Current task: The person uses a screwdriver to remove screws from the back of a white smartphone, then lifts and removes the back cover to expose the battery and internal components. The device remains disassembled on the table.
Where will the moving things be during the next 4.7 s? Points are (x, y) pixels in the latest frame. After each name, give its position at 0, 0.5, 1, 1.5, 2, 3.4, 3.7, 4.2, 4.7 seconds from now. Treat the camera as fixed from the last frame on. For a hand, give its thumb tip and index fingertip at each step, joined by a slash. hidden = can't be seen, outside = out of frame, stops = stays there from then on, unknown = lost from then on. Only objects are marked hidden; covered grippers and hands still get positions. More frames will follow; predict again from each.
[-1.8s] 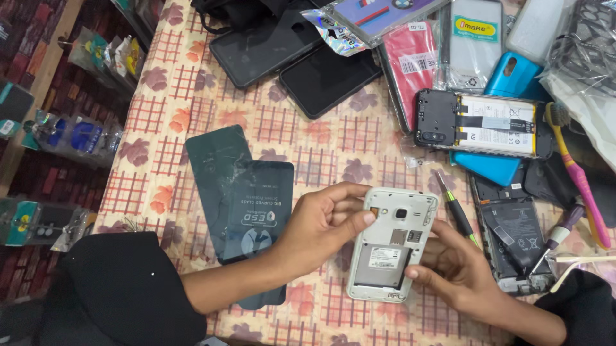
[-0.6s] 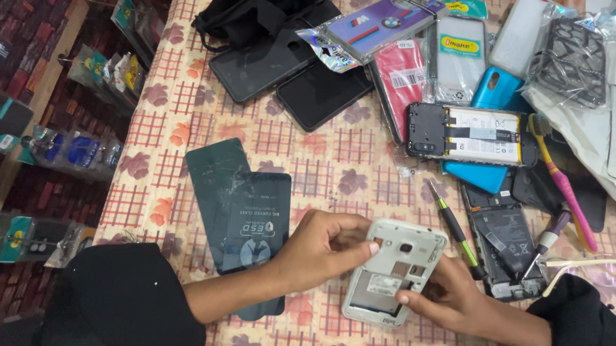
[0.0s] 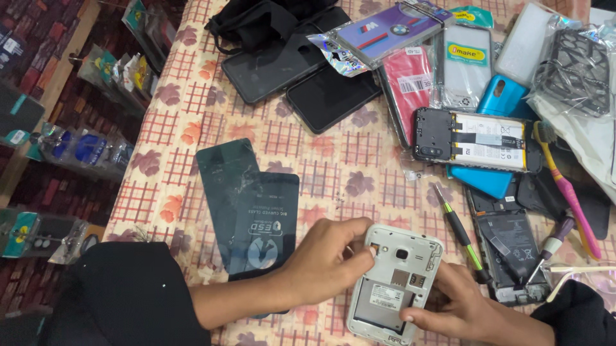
white smartphone with open back: (395, 285) (394, 282) (394, 279) (408, 275) (395, 247) (383, 271) (389, 265) stops
left hand: (368, 254)/(370, 254) (370, 247)/(379, 249) (378, 238)/(384, 249) (394, 254)/(390, 253) (376, 246)/(367, 245) (333, 199)/(332, 191) (324, 199)/(334, 194) (327, 201)/(330, 186) (332, 201)/(323, 192)
right hand: (410, 317)/(397, 271) (412, 317)/(400, 260) (423, 290)/(406, 261) (438, 262)/(419, 249) (409, 302)/(399, 280) (384, 288)/(392, 237) (388, 291)/(386, 246) (375, 341)/(374, 270) (374, 335)/(382, 266)

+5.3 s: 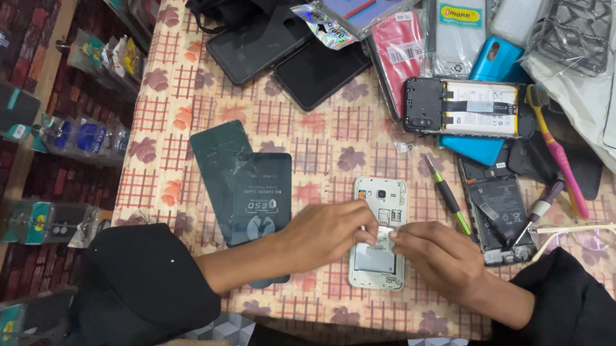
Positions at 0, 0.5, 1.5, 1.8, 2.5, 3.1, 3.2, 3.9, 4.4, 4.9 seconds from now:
left hand: (373, 242)/(365, 233) (387, 261)/(377, 253) (354, 186)/(345, 182) (354, 187)/(345, 183) (351, 186)/(343, 181) (349, 183)/(341, 178) (345, 179)/(338, 171) (323, 176)/(327, 169) (378, 221)/(373, 217) (379, 256)/(379, 247)
right hand: (396, 245)/(399, 234) (396, 260)/(400, 254) (397, 208)/(397, 199) (398, 209)/(397, 199) (398, 212)/(394, 203) (409, 223)/(392, 204) (412, 224)/(392, 204) (419, 200)/(406, 188) (385, 229)/(394, 224) (380, 257)/(390, 246)

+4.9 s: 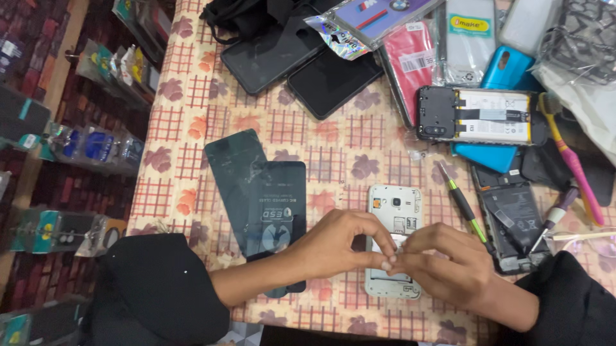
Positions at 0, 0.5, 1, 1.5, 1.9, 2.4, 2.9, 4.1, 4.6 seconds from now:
left hand: (388, 267)/(387, 258) (384, 248)/(394, 239) (363, 213)/(378, 204) (362, 200)/(371, 185) (364, 206)/(371, 187) (364, 205)/(370, 187) (364, 206)/(372, 190) (335, 186)/(340, 177) (318, 187)/(333, 174)
right hand: (389, 268)/(400, 257) (403, 240)/(408, 236) (431, 200)/(431, 190) (429, 204)/(422, 187) (433, 206)/(417, 186) (428, 200)/(423, 192) (428, 207)/(418, 193) (432, 198)/(421, 191) (433, 202)/(423, 193)

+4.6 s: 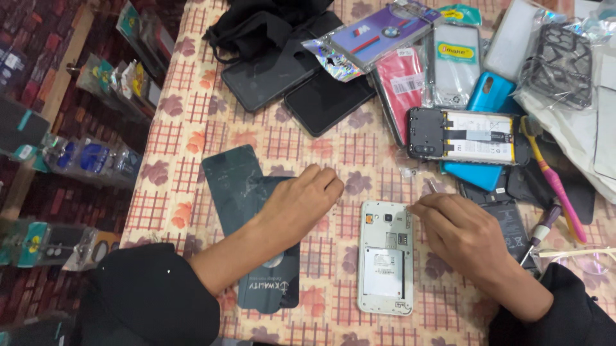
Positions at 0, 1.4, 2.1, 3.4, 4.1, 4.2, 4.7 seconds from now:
left hand: (316, 202)/(331, 190) (357, 211)/(388, 194) (351, 209)/(381, 185) (355, 210)/(359, 204) (354, 216)/(365, 204) (352, 216)/(366, 204) (357, 212)/(366, 202)
right hand: (426, 218)/(416, 209) (417, 226)/(407, 216) (417, 229)/(405, 217) (409, 241)/(378, 217) (412, 242)/(380, 219) stops

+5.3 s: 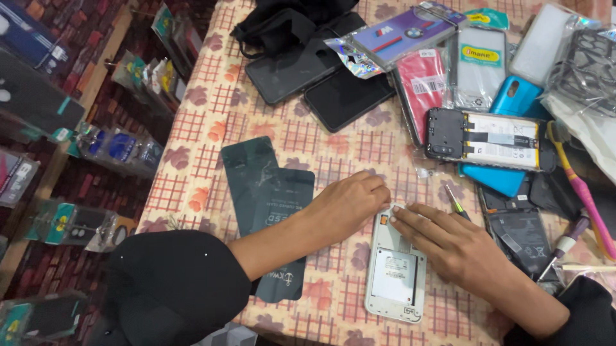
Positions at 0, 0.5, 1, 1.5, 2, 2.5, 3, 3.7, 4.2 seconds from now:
green and black screwdriver: (459, 209) (459, 209) (459, 209) (480, 225) (535, 177) (470, 202) (460, 204) (461, 208) (461, 193)
left hand: (376, 208)/(381, 201) (367, 208)/(376, 201) (361, 217)/(382, 199) (358, 221)/(377, 208) (399, 273)/(403, 245) (384, 267)/(402, 241) stops
right hand: (426, 244)/(396, 217) (528, 190)/(541, 118) (480, 231)/(455, 181) (510, 255)/(466, 236) (506, 210)/(561, 172) (456, 233)/(503, 217) (452, 235)/(491, 221) (455, 243)/(489, 226) (430, 245)/(476, 218)

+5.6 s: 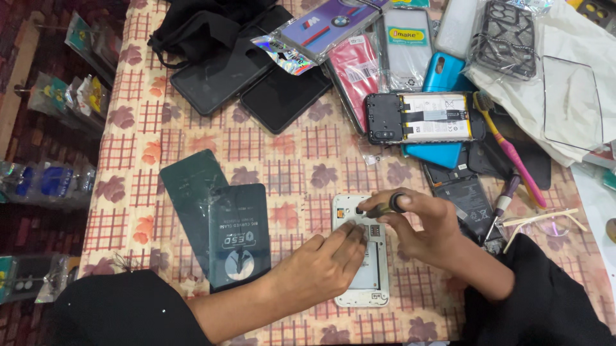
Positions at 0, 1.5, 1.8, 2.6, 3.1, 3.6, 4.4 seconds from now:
green and black screwdriver: (381, 209) (382, 219) (393, 201) (389, 216) (423, 186) (410, 192) (416, 194)
right hand: (380, 222)/(399, 197) (376, 230)/(393, 210) (387, 220)/(406, 189) (373, 227)/(409, 207) (397, 195)/(453, 174) (399, 204)/(430, 188) (397, 200)/(442, 182)

